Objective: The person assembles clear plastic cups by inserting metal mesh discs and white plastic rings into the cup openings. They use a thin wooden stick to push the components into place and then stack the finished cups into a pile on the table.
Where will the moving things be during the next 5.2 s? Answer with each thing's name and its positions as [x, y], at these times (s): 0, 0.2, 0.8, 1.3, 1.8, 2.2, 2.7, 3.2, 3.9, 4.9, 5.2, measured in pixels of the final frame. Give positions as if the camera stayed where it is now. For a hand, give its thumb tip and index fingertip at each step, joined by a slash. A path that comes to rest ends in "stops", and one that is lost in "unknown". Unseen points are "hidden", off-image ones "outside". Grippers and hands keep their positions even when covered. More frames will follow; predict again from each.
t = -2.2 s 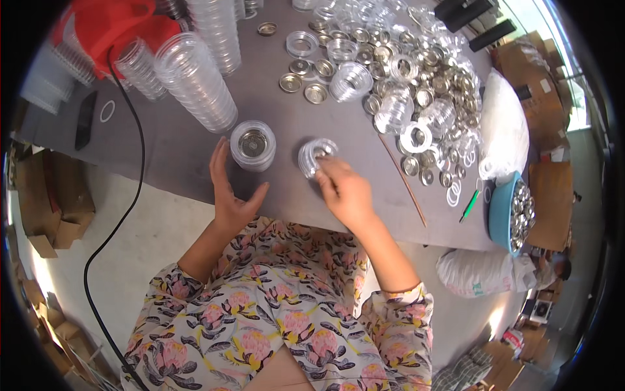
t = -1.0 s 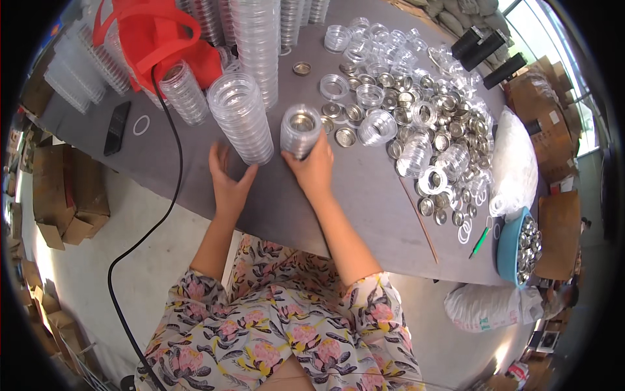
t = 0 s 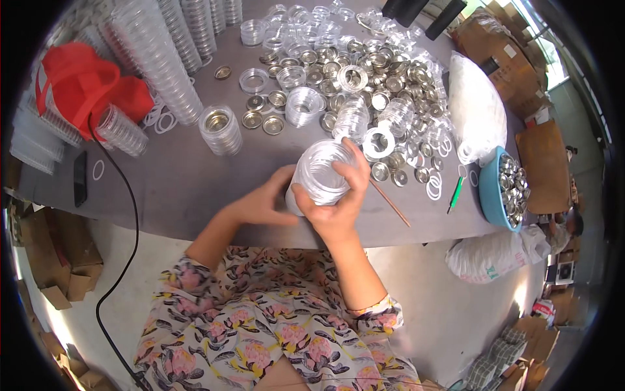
stack of empty clear plastic cups: [320, 177] [320, 174] [316, 190] stops
tall stack of clear cups with mesh discs: hidden hidden hidden hidden hidden [258, 162] [255, 200] [249, 194] [243, 187] [235, 187] hidden
clear plastic cup: hidden hidden hidden hidden hidden hidden hidden hidden hidden [339, 185] [319, 188]
metal mesh disc: [272, 125] [272, 125] [270, 137] [328, 175] [332, 174] [254, 161] hidden hidden hidden hidden hidden
metal mesh disc: [380, 172] [380, 172] [378, 169] [391, 163] [374, 170] [329, 173] [317, 176] [310, 159] [234, 185] [232, 184] hidden
metal mesh disc: hidden hidden hidden hidden hidden hidden hidden hidden [410, 169] [377, 215] [359, 212]
left hand: [297, 204]/[304, 173] [277, 157]/[279, 136] [263, 162]/[264, 150] [302, 199]/[319, 186] [304, 199]/[322, 187] [240, 180]/[240, 162] [267, 207]/[276, 187] [290, 173]/[300, 160] [218, 191]/[227, 185] [235, 203]/[239, 192] [271, 216]/[277, 193]
right hand: [293, 185]/[336, 161] [287, 189]/[342, 156] [372, 176]/[374, 174] [390, 178]/[395, 174] [375, 193]/[380, 186] [342, 196]/[337, 186] [321, 215]/[329, 202] [391, 182]/[399, 168] [400, 172]/[409, 164] [348, 207]/[349, 205] [328, 210]/[330, 205]

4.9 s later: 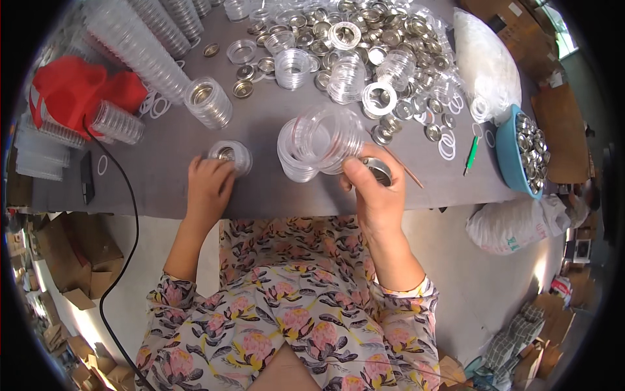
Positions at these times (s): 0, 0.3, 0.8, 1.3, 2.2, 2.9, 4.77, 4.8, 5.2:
clear plastic cup: [327, 140] [305, 146] [306, 135] [308, 136] [221, 139] hidden hidden hidden hidden
metal mesh disc: [375, 172] [354, 170] [378, 152] [307, 131] [217, 139] hidden hidden hidden hidden
metal mesh disc: hidden hidden hidden hidden [385, 130] [308, 139] hidden hidden hidden
metal mesh disc: hidden hidden hidden hidden hidden hidden [399, 118] [388, 118] [305, 146]
left hand: [231, 177]/[233, 164] [260, 183]/[259, 155] [294, 165]/[314, 145] [292, 156]/[304, 146] [214, 158]/[215, 143] [297, 175]/[307, 156] [240, 176]/[247, 157] [245, 177]/[251, 157] [293, 165]/[303, 151]
right hand: [340, 164]/[341, 162] [318, 169]/[321, 164] [406, 127]/[366, 133] [425, 127]/[388, 114] [375, 137]/[386, 125] [330, 161]/[349, 116] [384, 129]/[406, 113] [375, 129]/[399, 111] [299, 177]/[330, 123]

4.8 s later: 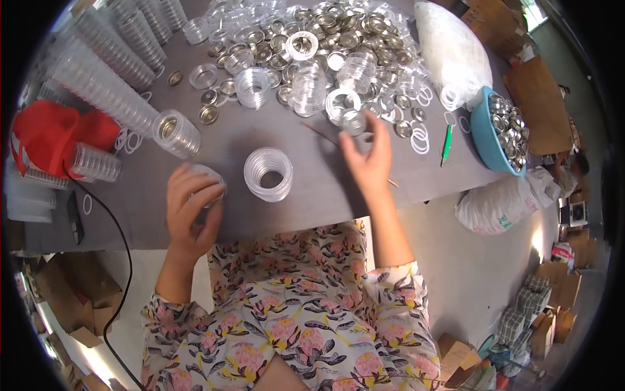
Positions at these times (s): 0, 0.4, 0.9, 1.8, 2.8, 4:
tall stack of clear cups with mesh discs: [205, 185] [205, 185] [205, 185] [204, 185] [201, 184] [192, 183]
metal mesh disc: [353, 122] [269, 167] [264, 164] [193, 180] stops
metal mesh disc: hidden hidden hidden hidden [418, 111] [263, 166]
left hand: [217, 205]/[219, 186] [261, 187]/[267, 172] [259, 186]/[261, 176] [199, 196]/[200, 178] [185, 201]/[187, 189] [260, 188]/[265, 177]
right hand: [342, 135]/[364, 114] [270, 196]/[293, 138] [255, 200]/[273, 148] [362, 116]/[380, 104] [410, 110]/[421, 102] [254, 198]/[272, 150]

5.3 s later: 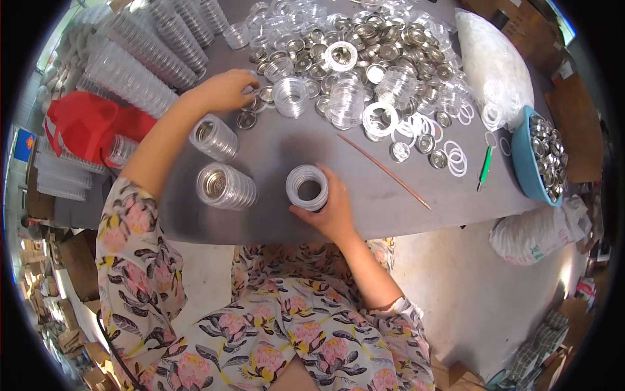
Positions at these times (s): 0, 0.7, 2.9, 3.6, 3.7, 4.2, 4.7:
metal mesh disc: [266, 95] [263, 101] [207, 181] stops
metal mesh disc: hidden hidden hidden [246, 99] [243, 100] [302, 183] [305, 183]
left hand: [250, 100]/[255, 87] [260, 113]/[265, 103] [242, 114]/[247, 106] [242, 115]/[248, 91] [239, 111]/[248, 83] [298, 196]/[311, 172] [302, 204]/[312, 194]

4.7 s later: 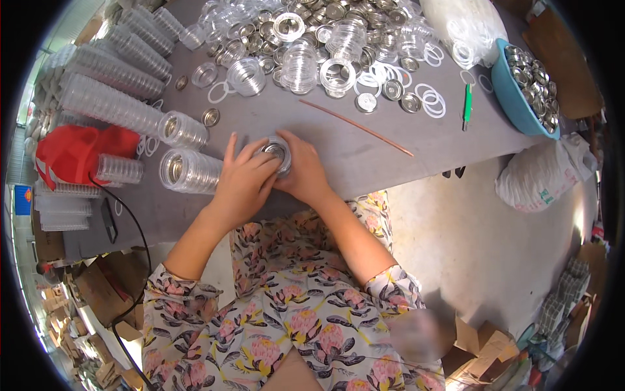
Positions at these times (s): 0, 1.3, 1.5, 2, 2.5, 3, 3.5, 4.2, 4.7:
metal mesh disc: [272, 154] [168, 172] [168, 172] hidden hidden hidden hidden hidden hidden
metal mesh disc: [210, 117] [210, 115] [212, 118] [271, 154] [275, 155] [215, 135] [161, 166] [155, 165] [155, 165]
metal mesh disc: hidden hidden hidden hidden hidden hidden hidden [263, 81] [260, 134]
metal mesh disc: hidden hidden hidden hidden hidden hidden hidden [275, 79] [280, 124]
left hand: [272, 175]/[279, 162] [208, 125]/[214, 115] [204, 142]/[206, 135] [264, 176]/[279, 160] [272, 178]/[279, 165] [206, 163]/[206, 144] [165, 186]/[160, 162] [281, 94]/[278, 87] [266, 152]/[266, 144]

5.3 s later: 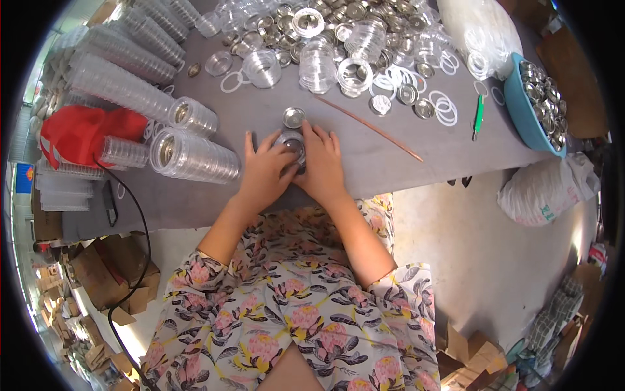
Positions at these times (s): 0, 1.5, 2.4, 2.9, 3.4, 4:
short stack of clear cups with mesh discs: [193, 117] [193, 117] [193, 123] [171, 145] [143, 166] [136, 164]
tall stack of clear cups with mesh discs: [193, 156] [200, 156] [172, 69] [152, 93] [113, 135] [107, 145]
metal mesh disc: [291, 148] [201, 147] [161, 38] [140, 61] [99, 120] [94, 138]
left hand: [294, 167]/[296, 157] [233, 178]/[208, 147] [225, 134]/[198, 115] [203, 153]/[176, 136] [174, 166]/[147, 163] [140, 156]/[118, 168]
right hand: [291, 171]/[306, 123] [177, 190]/[156, 142] [132, 99]/[131, 36] [119, 131]/[110, 56] [93, 166]/[75, 114] [98, 168]/[81, 116]

